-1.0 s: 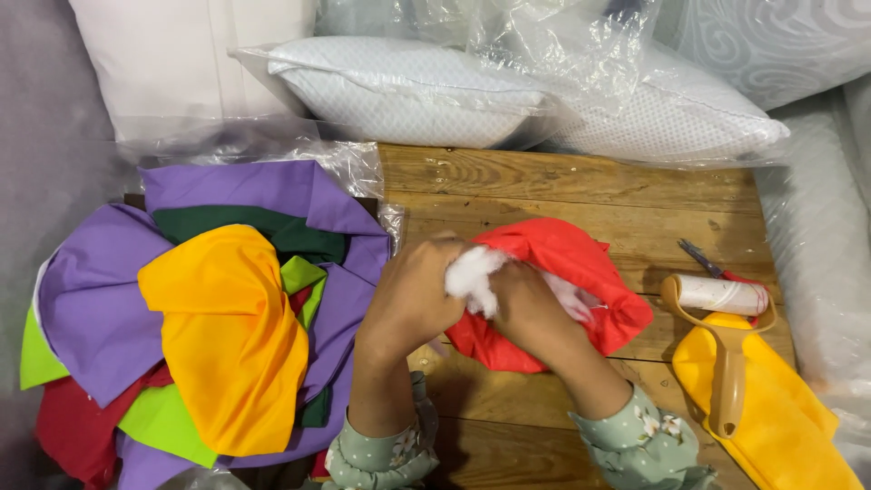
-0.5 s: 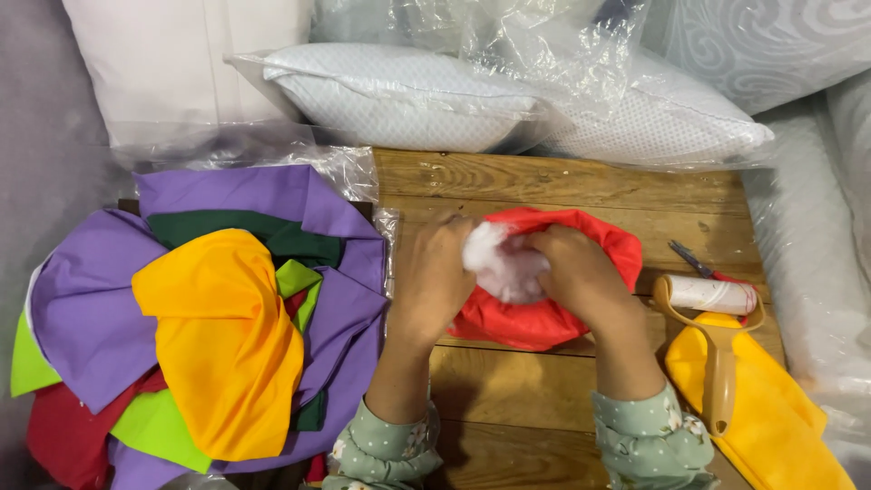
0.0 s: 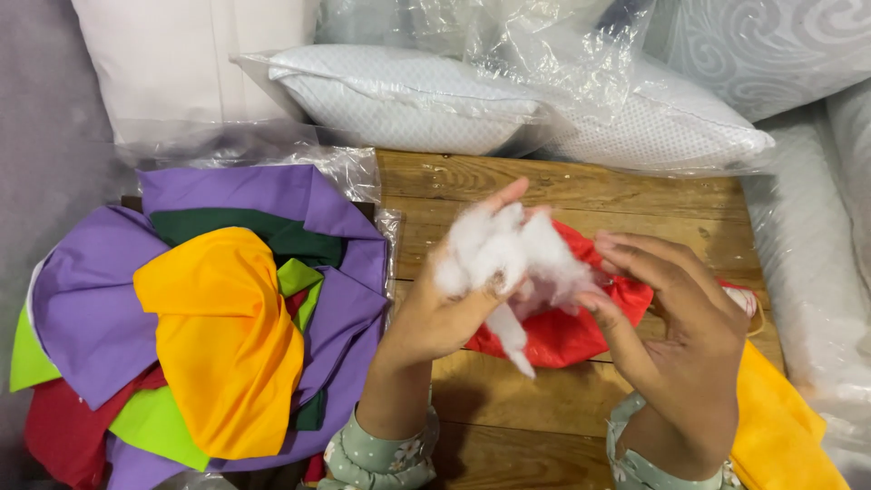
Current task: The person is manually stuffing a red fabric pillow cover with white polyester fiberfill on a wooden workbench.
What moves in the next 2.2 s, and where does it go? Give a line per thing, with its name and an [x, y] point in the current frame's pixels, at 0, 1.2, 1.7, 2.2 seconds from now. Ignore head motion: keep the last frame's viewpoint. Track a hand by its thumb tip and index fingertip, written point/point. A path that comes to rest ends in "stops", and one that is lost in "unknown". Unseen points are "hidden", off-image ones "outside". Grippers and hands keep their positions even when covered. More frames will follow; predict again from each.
white fiberfill clump: [493, 256] [455, 256] [457, 241] [475, 245]
left hand: [519, 276]/[520, 187] [443, 279]/[480, 204] [469, 236]/[459, 169] [478, 244]/[464, 175]
right hand: [580, 288]/[605, 254] [527, 302]/[512, 306] [534, 300]/[534, 314] [515, 319]/[543, 275]

